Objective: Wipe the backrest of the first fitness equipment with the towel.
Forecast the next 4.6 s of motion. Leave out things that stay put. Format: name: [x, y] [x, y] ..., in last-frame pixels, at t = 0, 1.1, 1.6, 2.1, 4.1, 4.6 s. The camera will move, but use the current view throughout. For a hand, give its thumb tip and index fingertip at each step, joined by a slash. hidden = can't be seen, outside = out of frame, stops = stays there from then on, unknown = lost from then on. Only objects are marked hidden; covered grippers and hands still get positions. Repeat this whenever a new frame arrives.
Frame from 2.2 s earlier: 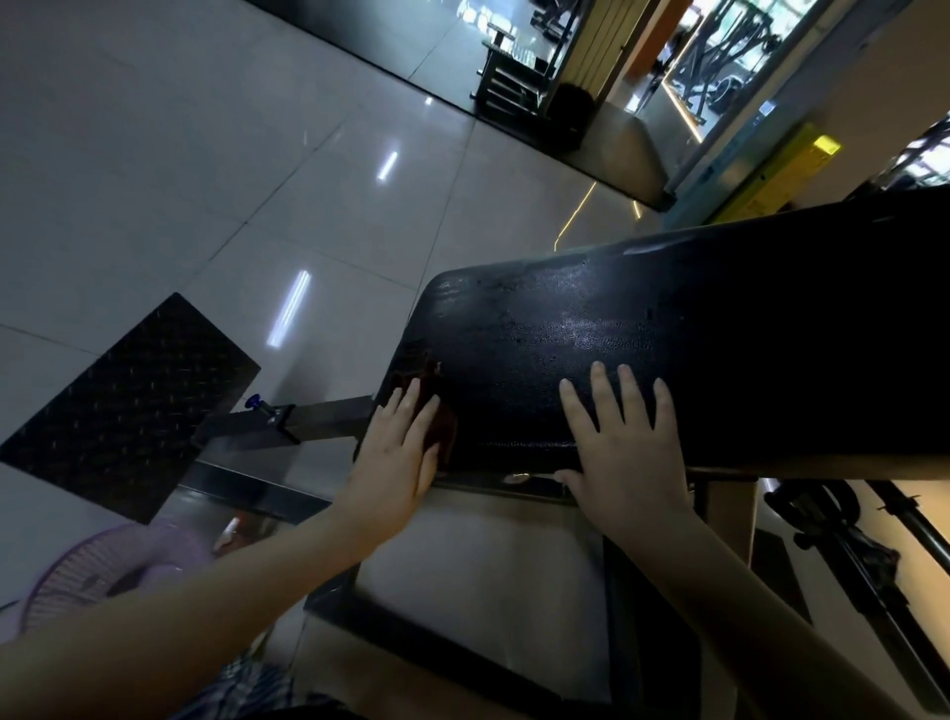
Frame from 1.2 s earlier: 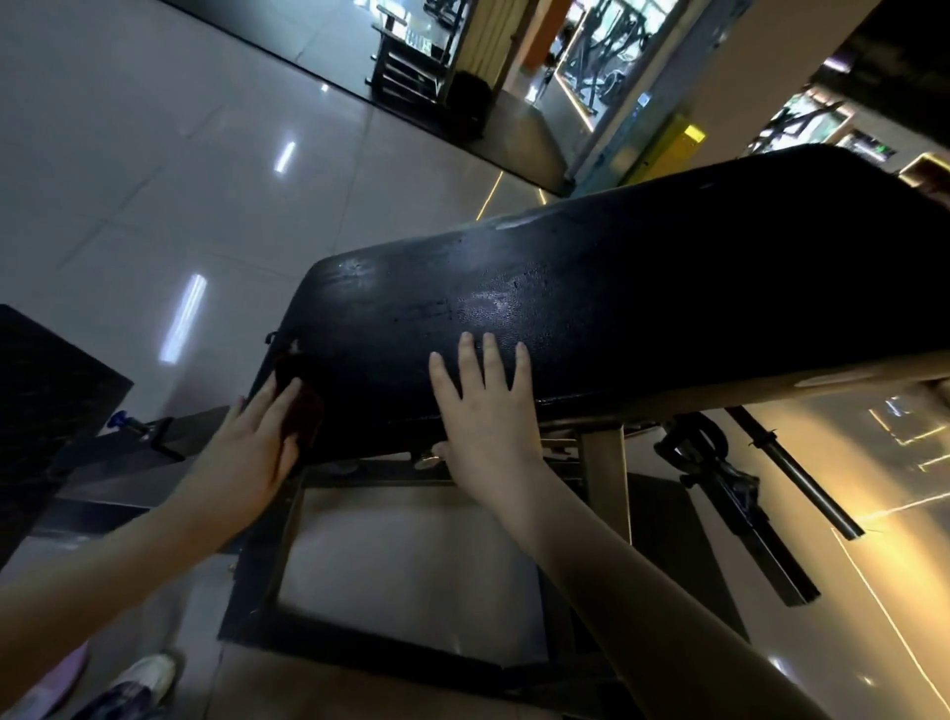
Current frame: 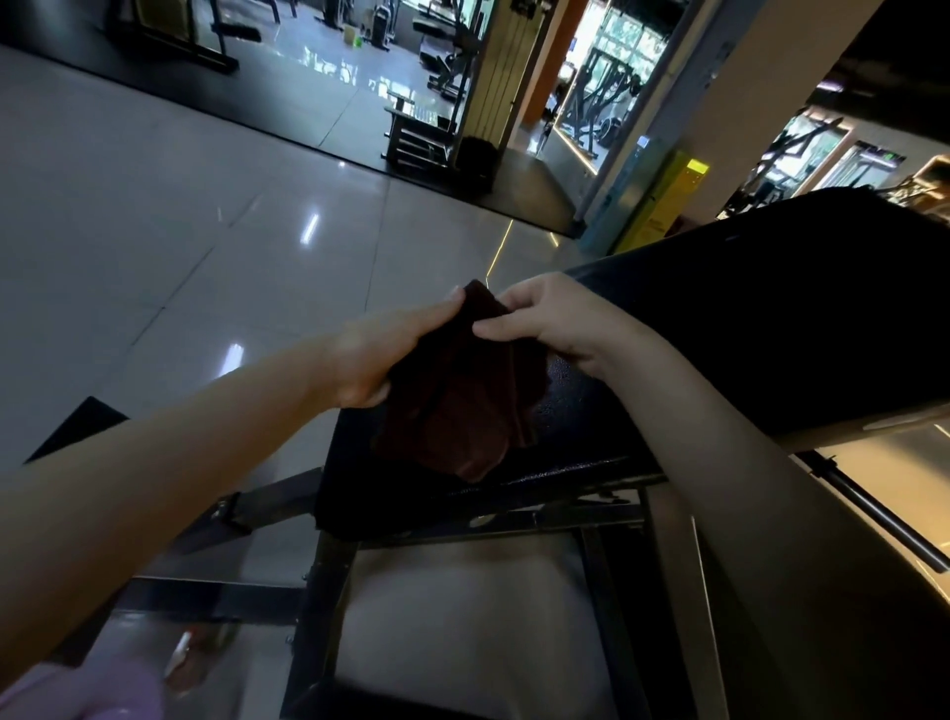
dark red towel: [466, 386] [454, 407] [428, 416] [421, 394] [390, 491] [472, 461]
left hand: [471, 303]/[491, 345] [424, 450]/[423, 390] [355, 507]/[360, 406] [349, 470]/[377, 362] [394, 411]/[501, 368] unknown
right hand: [475, 335]/[480, 332] [504, 409]/[472, 397] [374, 452]/[406, 382] [377, 410]/[384, 374] [361, 466]/[409, 436] [454, 415]/[500, 391]

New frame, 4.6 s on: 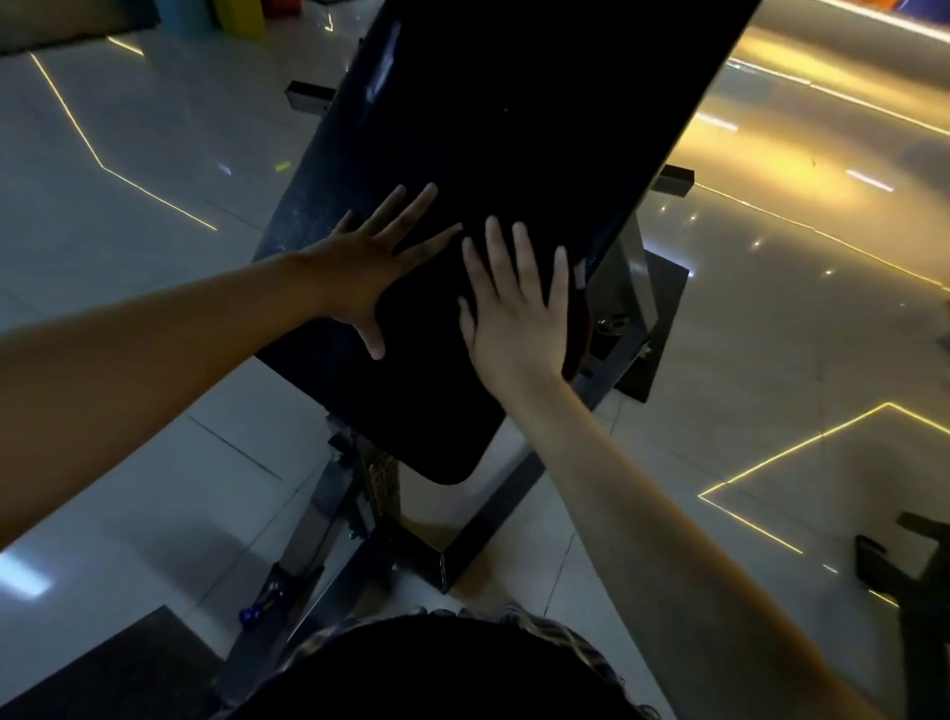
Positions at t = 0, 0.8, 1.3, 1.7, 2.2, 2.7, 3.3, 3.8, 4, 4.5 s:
dark red towel: [522, 312] [467, 399] [552, 240] [505, 315] [515, 289] [618, 109] [609, 124] outside outside outside
right hand: [466, 294]/[480, 233] [427, 411]/[425, 357] [488, 235]/[492, 171] [451, 303]/[470, 248] [474, 284]/[479, 234] [563, 85]/[585, 9] [556, 103]/[563, 56] outside outside outside

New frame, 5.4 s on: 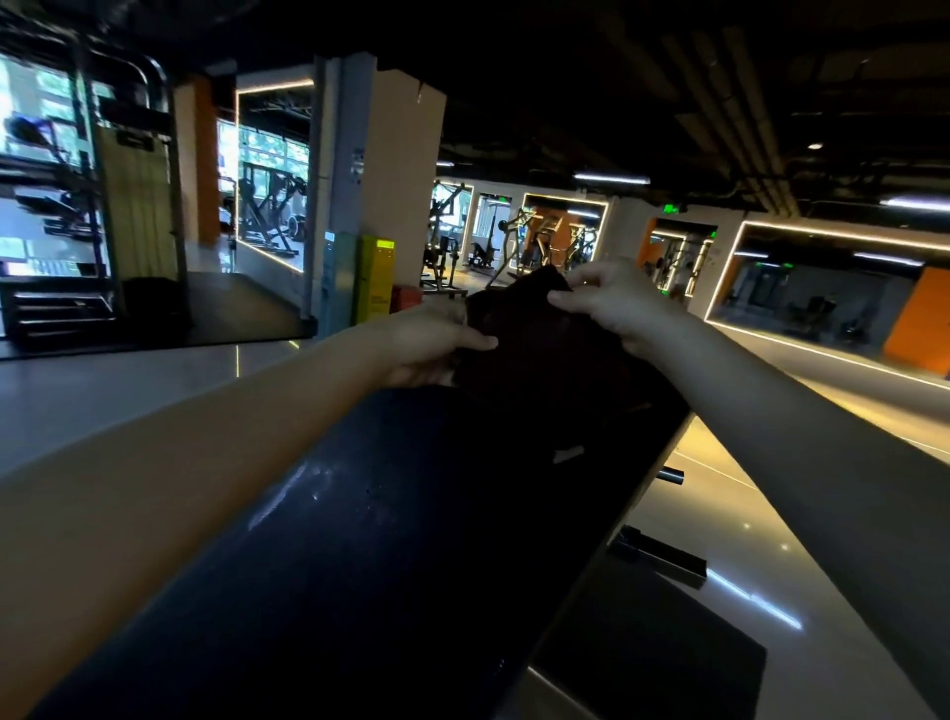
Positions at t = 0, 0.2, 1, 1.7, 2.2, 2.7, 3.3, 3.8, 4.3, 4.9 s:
dark red towel: [542, 364] [529, 354] [497, 375] [472, 325] [423, 366] [477, 329] [414, 375] [445, 349] [426, 361] [417, 366]
left hand: [496, 349]/[507, 334] [483, 351]/[487, 328] [460, 443]/[437, 354] [460, 494]/[452, 387] [452, 540]/[447, 412] [429, 520]/[424, 399] [430, 552]/[418, 426] [420, 570]/[413, 429] [424, 570]/[414, 430] [381, 600]/[379, 456]
right hand: [546, 297]/[553, 293] [528, 305]/[538, 293] [454, 412]/[460, 348] [434, 331]/[431, 311] [397, 381]/[379, 361] [452, 341]/[435, 318] [383, 390]/[374, 365] [419, 357]/[407, 333] [400, 369]/[391, 346] [396, 382]/[379, 355]

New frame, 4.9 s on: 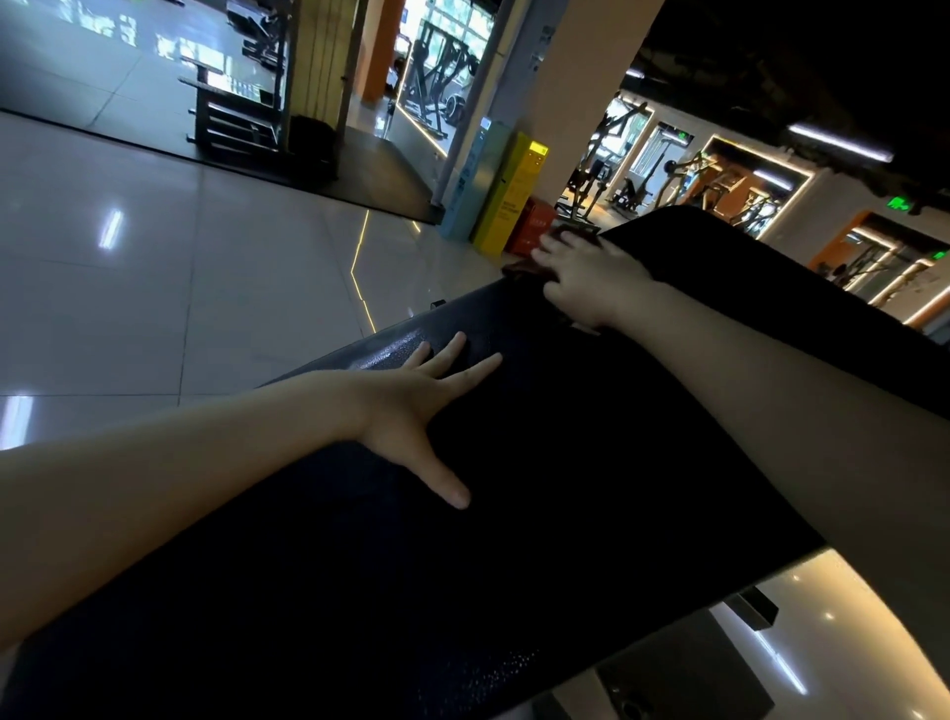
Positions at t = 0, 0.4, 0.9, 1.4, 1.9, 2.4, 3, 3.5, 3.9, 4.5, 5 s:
dark red towel: [572, 270] [588, 265] [444, 323] [488, 302] [329, 372] [329, 375] [329, 372] [303, 383] [412, 332] [313, 391] [438, 327]
left hand: [460, 505]/[502, 352] [451, 517]/[489, 362] [437, 528]/[442, 379] [390, 546]/[410, 398] [342, 560]/[308, 421] [295, 584]/[284, 431] [296, 611]/[261, 461] [272, 633]/[252, 481] [269, 634]/[247, 481] [264, 638]/[250, 480] [382, 605]/[348, 433]
right hand: [542, 279]/[531, 242] [553, 271]/[558, 240] [413, 339]/[409, 302] [453, 310]/[461, 273] [285, 403]/[295, 357] [314, 392]/[302, 352] [283, 396]/[290, 352] [283, 410]/[266, 366] [404, 359]/[385, 319] [284, 424]/[277, 376] [416, 348]/[417, 311]

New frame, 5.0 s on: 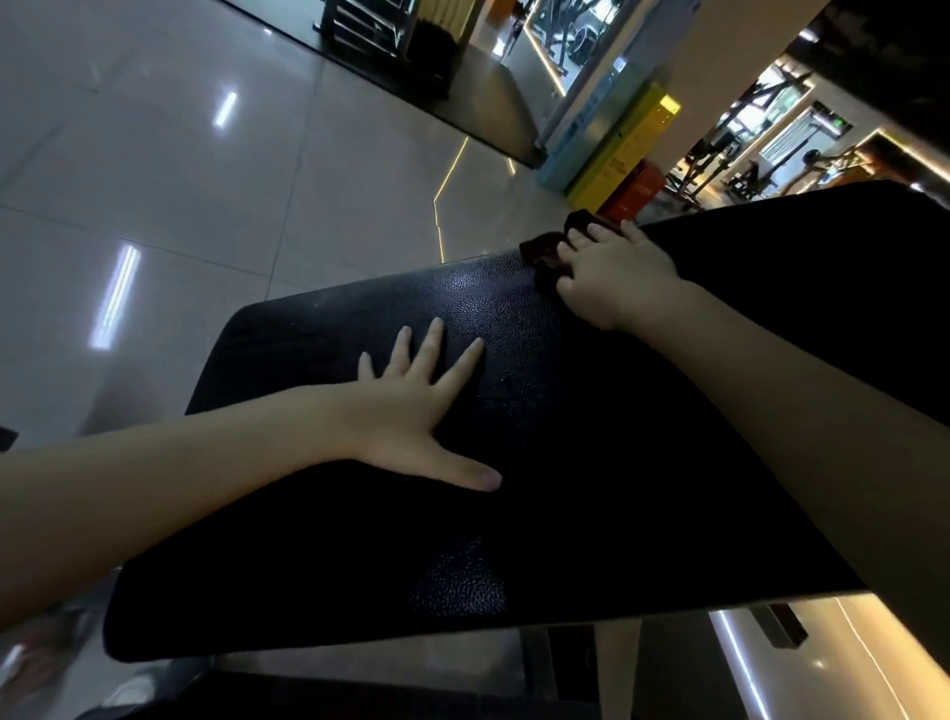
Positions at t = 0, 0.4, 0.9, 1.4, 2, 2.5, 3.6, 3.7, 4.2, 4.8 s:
dark red towel: [582, 257] [464, 288] [611, 256] [483, 283] [547, 298] [519, 292] [511, 369] [494, 337] [478, 346] [466, 482]
left hand: [501, 495]/[482, 337] [509, 493]/[467, 350] [518, 499]/[471, 348] [519, 493]/[471, 349] [530, 497]/[472, 350] [520, 493]/[470, 349] [454, 544]/[434, 351] [451, 544]/[428, 350] [409, 533]/[372, 368] [354, 572]/[360, 377]
right hand: [557, 273]/[561, 237] [424, 306]/[425, 270] [585, 277]/[584, 236] [448, 288]/[442, 262] [529, 321]/[506, 279] [513, 314]/[477, 280] [510, 407]/[451, 374] [481, 361]/[433, 329] [448, 379]/[407, 337] [456, 528]/[379, 507]

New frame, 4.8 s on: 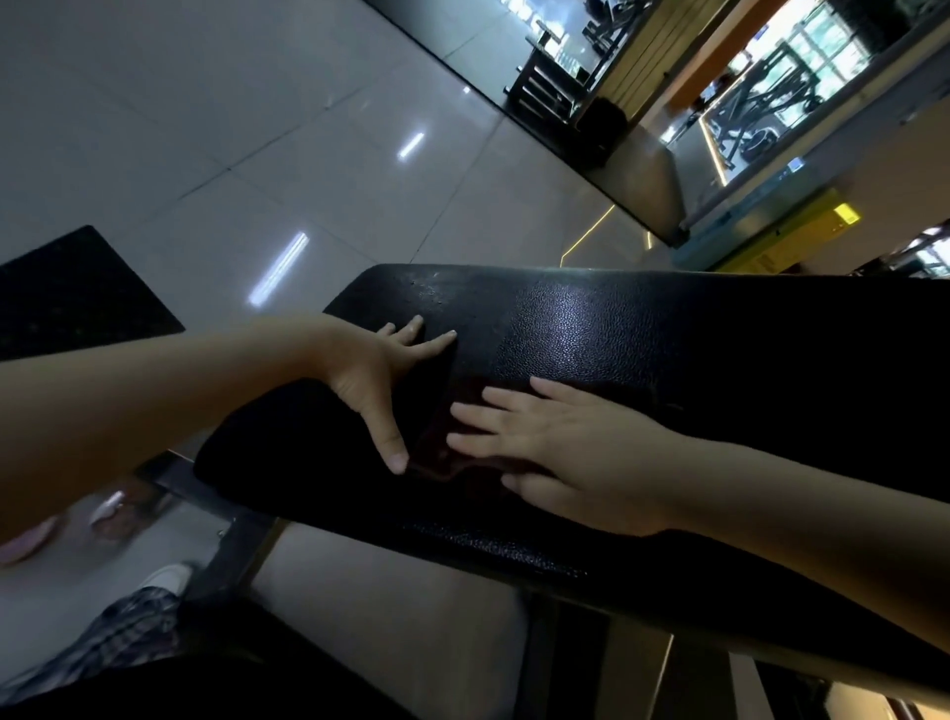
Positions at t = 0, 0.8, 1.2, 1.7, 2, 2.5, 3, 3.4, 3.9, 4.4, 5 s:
dark red towel: [520, 434] [518, 281] [470, 374] [441, 448] [428, 410] [433, 353] [448, 283] [434, 272] [314, 390] [307, 371] [369, 267]
left hand: [397, 478]/[455, 331] [389, 487]/[440, 338] [360, 498]/[368, 351] [310, 508]/[354, 354] [326, 485]/[354, 342] [373, 425]/[366, 307] [390, 384]/[376, 280] [390, 380]/[336, 310] [267, 457]/[260, 436] [259, 452]/[250, 430] [266, 444]/[249, 429]
right hand: [498, 471]/[437, 428] [483, 278]/[475, 256] [413, 410]/[377, 374] [379, 500]/[323, 454] [368, 450]/[323, 410] [376, 379]/[348, 349] [407, 295]/[392, 273] [397, 280]/[384, 263] [252, 440]/[221, 409] [280, 395]/[233, 374] [361, 273]/[349, 266]

